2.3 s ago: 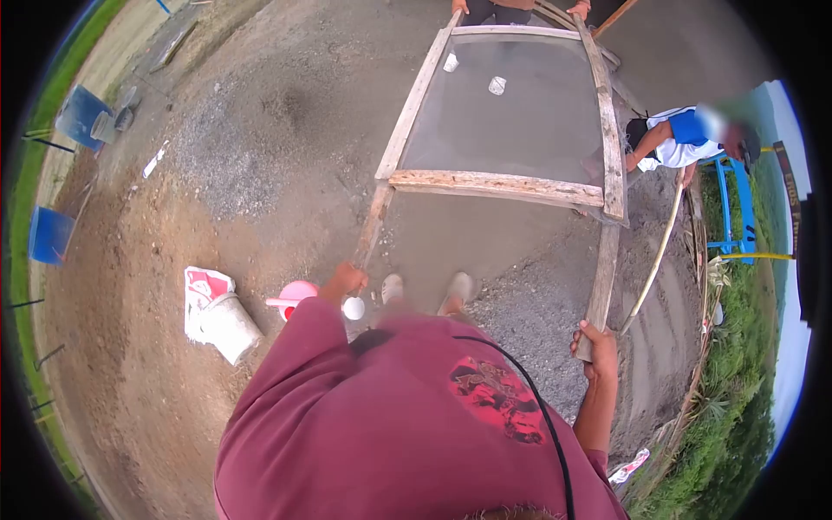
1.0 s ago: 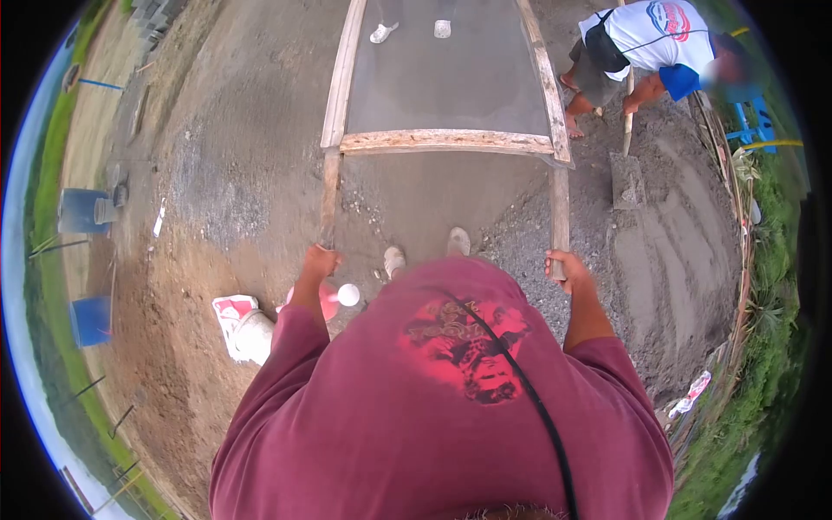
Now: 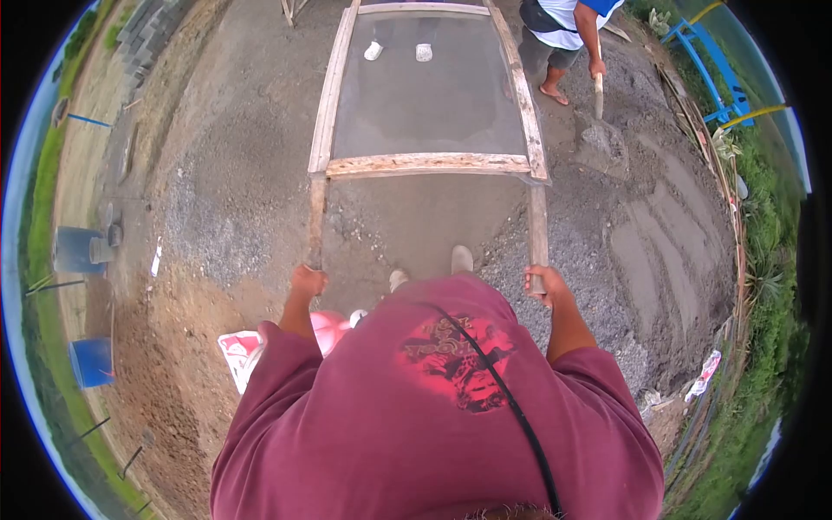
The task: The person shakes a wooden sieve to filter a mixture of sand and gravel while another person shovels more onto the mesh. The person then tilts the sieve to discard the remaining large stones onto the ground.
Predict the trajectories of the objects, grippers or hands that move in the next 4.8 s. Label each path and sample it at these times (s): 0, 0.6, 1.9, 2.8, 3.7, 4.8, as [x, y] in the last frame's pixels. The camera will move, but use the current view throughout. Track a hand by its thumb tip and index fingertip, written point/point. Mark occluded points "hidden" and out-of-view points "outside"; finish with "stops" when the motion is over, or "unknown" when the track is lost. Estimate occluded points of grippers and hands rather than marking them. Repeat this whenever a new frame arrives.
wooden-framed mesh sieve: [426, 86] [423, 80] [405, 51] [410, 49] [435, 51] [432, 106]
left hand: [325, 276]/[322, 282] [334, 282]/[331, 289] [311, 239]/[311, 245] [317, 242]/[318, 249] [326, 235]/[325, 242] [348, 322]/[345, 325]
right hand: [528, 268]/[529, 272] [538, 255]/[539, 258] [543, 204]/[543, 208] [553, 204]/[555, 208] [559, 194]/[559, 197] [548, 292]/[547, 295]

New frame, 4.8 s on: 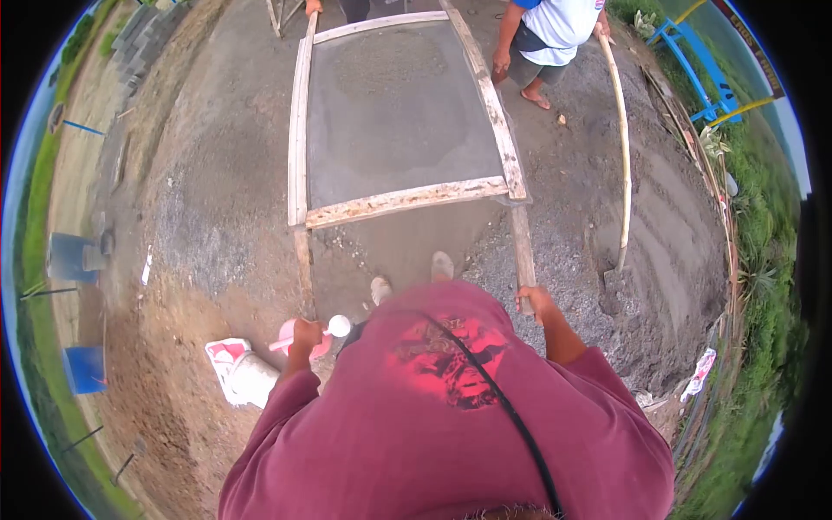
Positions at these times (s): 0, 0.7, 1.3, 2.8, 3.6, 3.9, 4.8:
wooden-framed mesh sieve: [397, 109] [375, 62] [372, 111] [388, 132] [391, 125] [391, 121] [375, 120]
left hand: [320, 323]/[318, 327] [294, 255]/[293, 262] [309, 321]/[307, 323] [317, 355]/[310, 351] [326, 350]/[319, 342] [320, 340]/[317, 338] [305, 338]/[300, 339]
right hand: [518, 291]/[518, 293] [518, 208]/[520, 213] [500, 292]/[501, 295] [505, 331]/[506, 332] [513, 319]/[513, 321] [508, 311]/[508, 312] [491, 319]/[491, 320]

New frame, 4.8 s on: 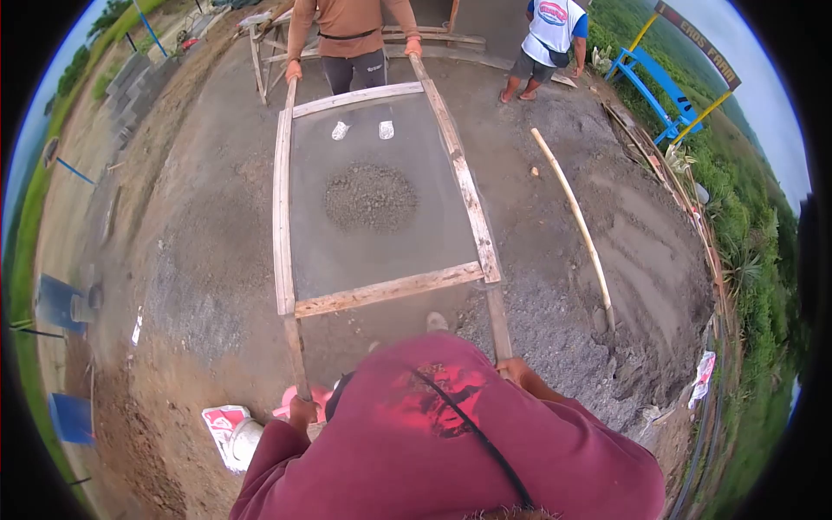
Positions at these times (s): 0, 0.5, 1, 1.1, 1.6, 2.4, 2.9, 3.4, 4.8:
wooden-framed mesh sieve: [373, 190] [374, 161] [379, 172] [383, 143] [388, 196] [394, 180] [390, 148] [390, 196] [389, 152]
left hand: [315, 400]/[310, 401] [302, 351]/[301, 356] [303, 365]/[302, 368] [289, 326]/[289, 330] [322, 404]/[320, 408] [322, 382]/[319, 385] [304, 333]/[303, 337] [337, 416]/[328, 412] [338, 336]/[335, 341]
right hand: [495, 364]/[495, 365] [496, 307]/[496, 309] [491, 327]/[491, 330] [491, 284]/[491, 285] [502, 376]/[506, 375] [506, 349]/[507, 352] [503, 287]/[503, 289] [514, 372]/[513, 374] [526, 285]/[527, 288]

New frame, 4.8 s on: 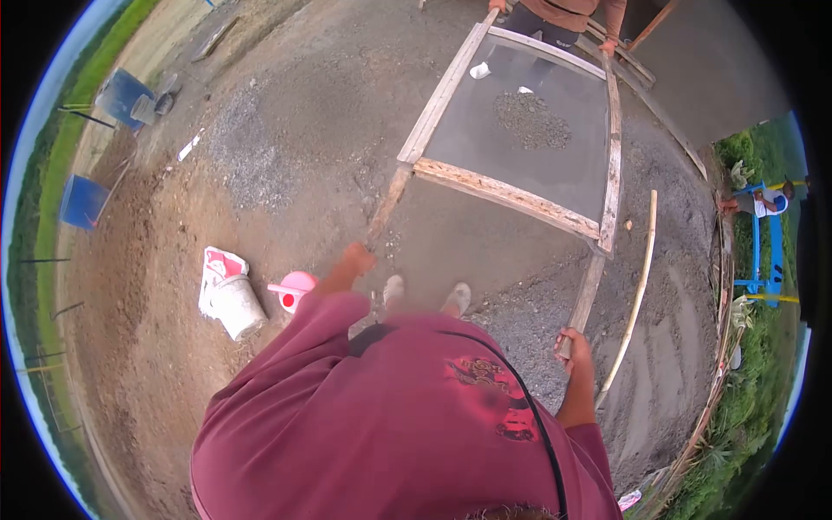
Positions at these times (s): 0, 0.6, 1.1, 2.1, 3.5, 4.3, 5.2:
wooden-framed mesh sieve: [526, 125] [530, 138] [340, 47] [470, 97] [516, 94] [520, 106] [479, 111]
left hand: [371, 261]/[366, 263] [405, 298]/[402, 299] [258, 219]/[258, 223] [308, 249]/[300, 251] [349, 221]/[344, 223] [370, 256]/[364, 263] [357, 260]/[352, 260]
right hand: [564, 332]/[562, 335] [594, 384]/[589, 379] [398, 283]/[418, 268] [505, 322]/[506, 317] [532, 309]/[529, 312] [568, 312]/[566, 317] [553, 314]/[552, 322]

